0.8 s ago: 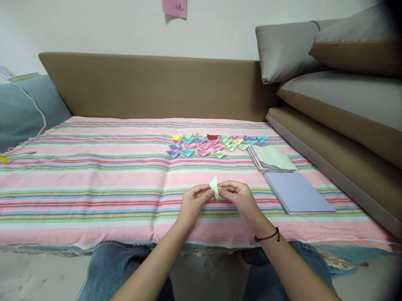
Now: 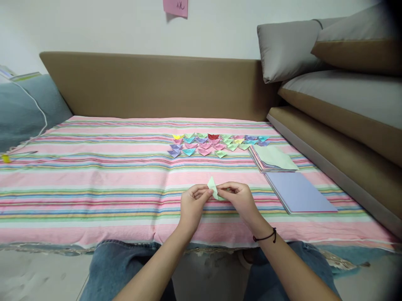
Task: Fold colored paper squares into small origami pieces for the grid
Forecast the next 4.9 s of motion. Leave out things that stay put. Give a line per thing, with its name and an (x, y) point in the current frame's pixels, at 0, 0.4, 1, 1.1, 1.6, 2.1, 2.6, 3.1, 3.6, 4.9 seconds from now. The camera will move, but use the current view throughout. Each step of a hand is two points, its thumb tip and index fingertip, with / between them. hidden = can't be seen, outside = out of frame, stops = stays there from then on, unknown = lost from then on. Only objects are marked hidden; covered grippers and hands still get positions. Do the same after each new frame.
left hand: (215, 190)/(210, 188) (210, 186)/(205, 187) (213, 188)/(203, 184) (212, 187)/(201, 183) (212, 186)/(201, 181) (209, 183)/(206, 187) (212, 189)/(211, 181) (217, 199)/(213, 182) (207, 192)/(208, 199) (215, 194)/(215, 191)
right hand: (217, 190)/(216, 188) (210, 193)/(218, 174) (214, 190)/(224, 172) (213, 192)/(223, 172) (216, 187)/(226, 176) (223, 184)/(222, 181) (220, 188)/(217, 184) (218, 189)/(213, 192) (217, 191)/(211, 193) (218, 190)/(217, 196)

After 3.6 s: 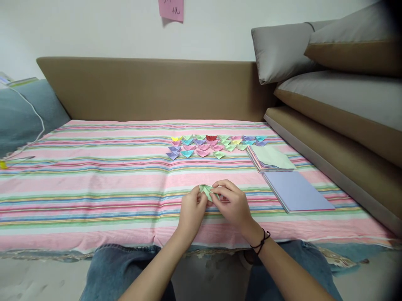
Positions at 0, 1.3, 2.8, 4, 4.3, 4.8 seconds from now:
light green origami boat: (207, 192) (216, 194) (212, 193) (210, 190) stops
left hand: (206, 194)/(207, 200) (214, 195)/(213, 193) (211, 195)/(211, 193) (205, 190)/(208, 181) (204, 190)/(208, 186) (204, 197)/(210, 187)
right hand: (215, 192)/(210, 194) (217, 191)/(215, 197) (214, 193)/(213, 192) (217, 190)/(216, 187) (217, 189)/(219, 188) (214, 193)/(210, 197)

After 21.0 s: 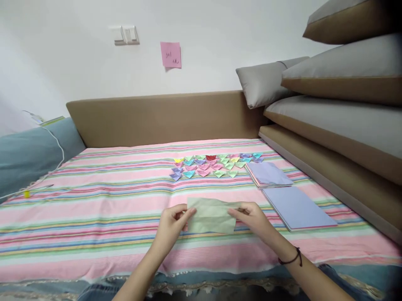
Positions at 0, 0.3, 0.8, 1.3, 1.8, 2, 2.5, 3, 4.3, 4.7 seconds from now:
light green paper sheet: (212, 216) (217, 224) (215, 223) (215, 221) (215, 222) (214, 223) (216, 229) stops
left hand: (196, 210)/(192, 221) (197, 233)/(203, 233) (197, 229)/(193, 218) (205, 237)/(214, 229) (215, 257)/(220, 235) (213, 247)/(215, 228) (204, 228)/(200, 205) (206, 236)/(204, 208) (202, 219)/(200, 219) (202, 220)/(199, 219)
right hand: (229, 211)/(229, 216) (236, 226)/(228, 230) (231, 227)/(238, 237) (231, 223)/(227, 219) (227, 244)/(217, 236) (228, 235)/(223, 218) (229, 225)/(228, 200) (226, 233)/(220, 208) (230, 215)/(233, 218) (230, 214)/(233, 220)

